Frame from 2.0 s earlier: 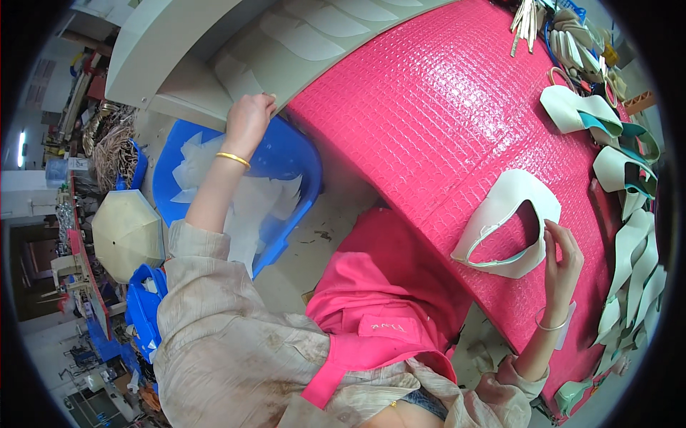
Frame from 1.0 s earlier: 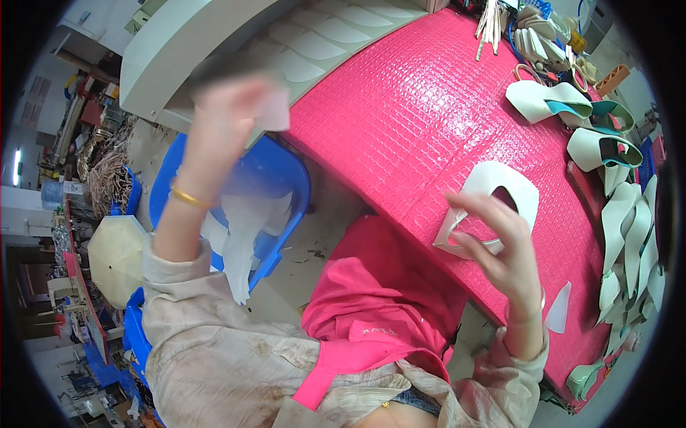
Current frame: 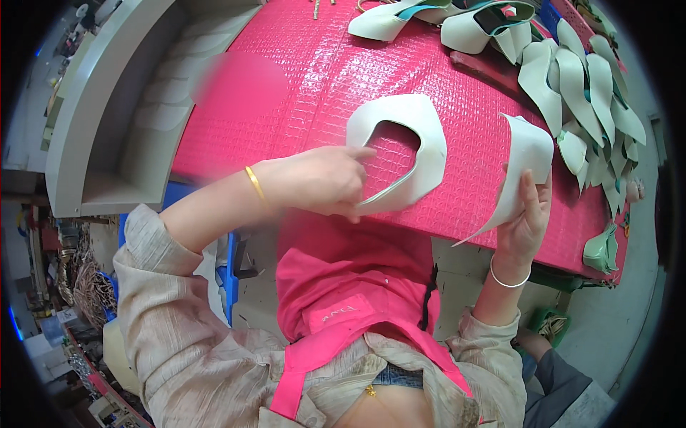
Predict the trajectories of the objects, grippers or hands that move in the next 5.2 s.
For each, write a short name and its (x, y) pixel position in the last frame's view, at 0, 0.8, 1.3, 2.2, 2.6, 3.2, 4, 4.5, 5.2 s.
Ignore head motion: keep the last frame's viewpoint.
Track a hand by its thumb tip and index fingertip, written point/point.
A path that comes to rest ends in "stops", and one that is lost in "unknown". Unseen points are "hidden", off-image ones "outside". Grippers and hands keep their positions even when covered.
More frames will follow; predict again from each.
mint green shoe upper with white and teal backing: (413, 150) (435, 91) (442, 48) (493, 31) (444, 107) (411, 122) (428, 125) (392, 98) (388, 101)
translucent white reinforcement sheet: (522, 166) (489, 114) (497, 97) (507, 76) (496, 173) (424, 160) (436, 152) (385, 116) (399, 118)
left hand: (349, 217)/(351, 204) (434, 86)/(474, 98) (485, 50)/(489, 78) (507, 70)/(505, 59) (430, 177)/(438, 162) (402, 186)/(402, 187) (414, 181)/(418, 181) (345, 64)/(381, 84) (432, 170)/(427, 165)
right hand: (527, 175)/(532, 150) (494, 111)/(521, 80) (487, 123)/(547, 89) (451, 125)/(465, 116) (500, 171)/(514, 151) (431, 132)/(437, 127) (470, 82)/(454, 91) (402, 144)/(397, 147) (437, 114)/(418, 130)

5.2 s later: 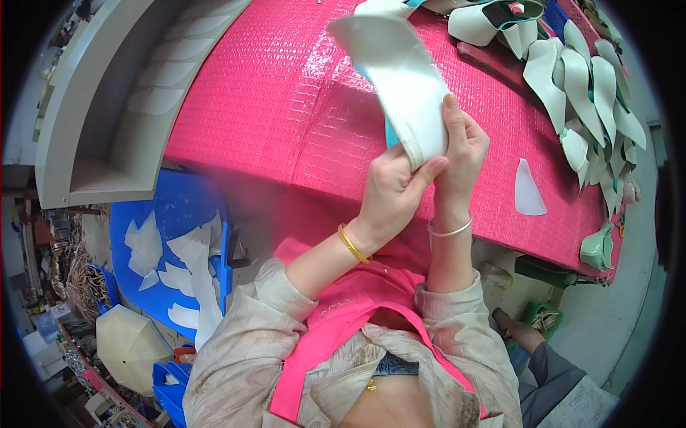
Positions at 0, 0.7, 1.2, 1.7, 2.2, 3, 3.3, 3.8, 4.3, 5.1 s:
mint green shoe upper with white and teal backing: (399, 86) (400, 84) (360, 76) (393, 80) (471, 117) (419, 92) (412, 105) (451, 116) (457, 116) (420, 150)
translucent white reinforcement sheet: (416, 102) (402, 95) hidden hidden hidden hidden hidden hidden hidden hidden
left hand: (445, 157)/(439, 153) (384, 137)/(389, 123) (312, 68)/(296, 67) (299, 31)/(381, 10) (401, 3)/(471, 33) (404, 119)/(427, 101) (397, 155)/(419, 135) (451, 175)/(474, 126) (455, 140)/(456, 134) (405, 195)/(405, 187)
right hand: (451, 101)/(429, 117) (394, 142)/(388, 120) (367, 116)/(381, 79) (409, 87)/(403, 87) (536, 46)/(508, 34) (453, 27)/(449, 48) (437, 25)/(435, 42) (453, 47)/(433, 30) (497, 141)/(494, 137) (449, 190)/(444, 183)

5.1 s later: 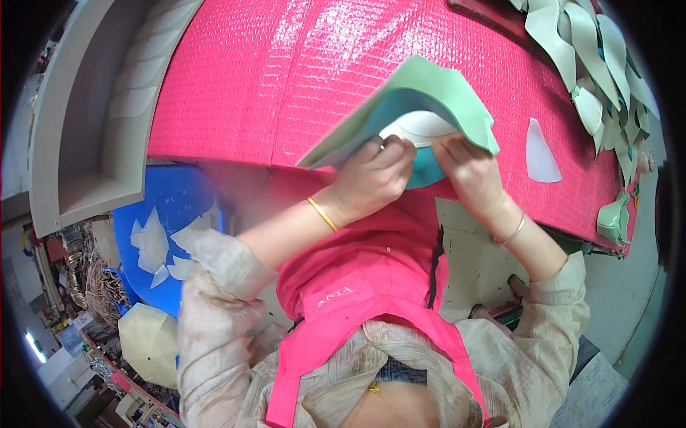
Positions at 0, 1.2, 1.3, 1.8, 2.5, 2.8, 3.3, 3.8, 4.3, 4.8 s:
mint green shoe upper with white and teal backing: (413, 112) (374, 103) (375, 103) (384, 94) (481, 82) (459, 87) (488, 85) (446, 88) (425, 89) (430, 91)
left hand: (399, 165)/(398, 156) (423, 165)/(429, 139) (426, 166)/(432, 139) (448, 162)/(454, 132) (459, 145)/(456, 145) (458, 152)/(464, 131) (472, 150)/(474, 136) (398, 171)/(395, 159) (419, 167)/(427, 136) (434, 169)/(440, 135)
right hand: (451, 157)/(443, 149) (445, 119)/(437, 110) (450, 119)/(441, 110) (458, 117)/(455, 108) (495, 121)/(487, 100) (485, 117)/(484, 104) (495, 114)/(484, 92) (442, 135)/(431, 104) (435, 121)/(430, 100) (452, 113)/(443, 100)

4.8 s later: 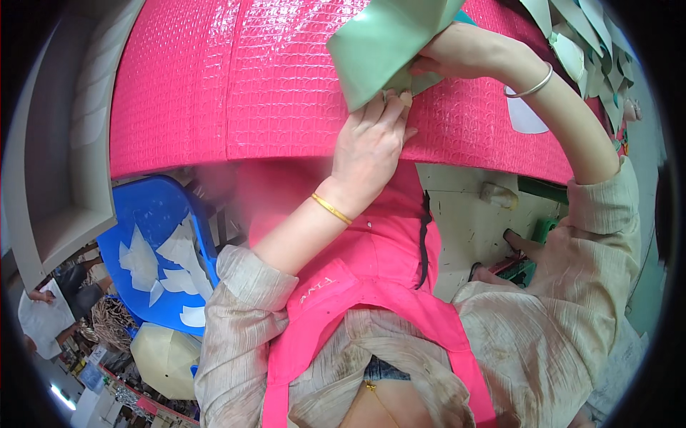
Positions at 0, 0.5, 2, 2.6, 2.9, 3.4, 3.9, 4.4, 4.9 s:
mint green shoe upper with white and teal backing: (391, 48) (395, 44) (431, 41) (414, 45) (409, 70) (405, 88) (436, 70) (421, 109) (390, 114)
left hand: (408, 132)/(409, 95) (429, 122)/(428, 87) (466, 116)/(448, 80) (392, 151)/(394, 125) (416, 166)/(424, 124) (418, 191)/(426, 186) outside/(375, 6) (411, 24)/outside (340, 126)/(334, 111)
right hand: (419, 69)/(408, 57) (426, 68)/(408, 54) (449, 84)/(432, 64) (469, 126)/(452, 103) (477, 140)/(477, 133) (403, 52)/(406, 16) (464, 100)/(460, 89) (445, 48)/(439, 39) (412, 77)/(401, 63)

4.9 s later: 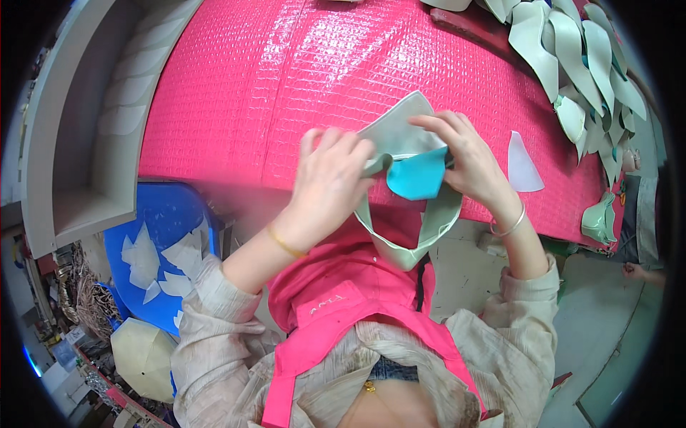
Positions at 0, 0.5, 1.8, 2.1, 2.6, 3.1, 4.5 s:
mint green shoe upper with white and teal backing: (407, 171) (375, 134) (392, 167) (394, 164) (403, 157) (417, 162) (418, 182)
left hand: (365, 176)/(363, 163) (358, 244)/(341, 236) (370, 164)/(369, 134) (376, 160)/(379, 131) (396, 164)/(396, 135) (391, 181)/(396, 148) (462, 143)/(464, 135)
right hand: (430, 141)/(422, 128) (394, 84)/(392, 81) (382, 124)/(380, 105) (388, 123)/(388, 102) (416, 129)/(419, 130) (422, 130)/(422, 116) (440, 184)/(439, 173)

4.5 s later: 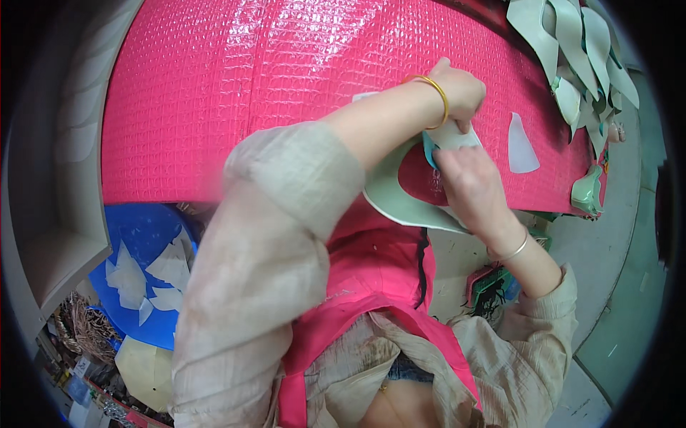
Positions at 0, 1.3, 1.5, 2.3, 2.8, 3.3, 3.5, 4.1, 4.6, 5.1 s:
mint green shoe upper with white and teal backing: (418, 171) (418, 154) (420, 154) (422, 155) (425, 160) (421, 161) (415, 155) (429, 156) (432, 117) (432, 112)
left hand: (461, 126)/(463, 117) (407, 173)/(412, 142) (411, 165)/(418, 140) (429, 172)/(442, 147) (431, 174)/(447, 155) (423, 173)/(440, 148) (398, 157)/(407, 125) (351, 165)/(381, 142) (406, 74)/(413, 75) (405, 54)/(405, 56)
right hand: (445, 174)/(444, 164) (429, 113)/(446, 113) (429, 115)/(445, 113) (456, 136)/(462, 113) (460, 202)/(467, 158) (457, 209)/(460, 164) (432, 190)/(428, 142) (428, 248)/(418, 193) (464, 116)/(457, 114) (403, 247)/(409, 219)

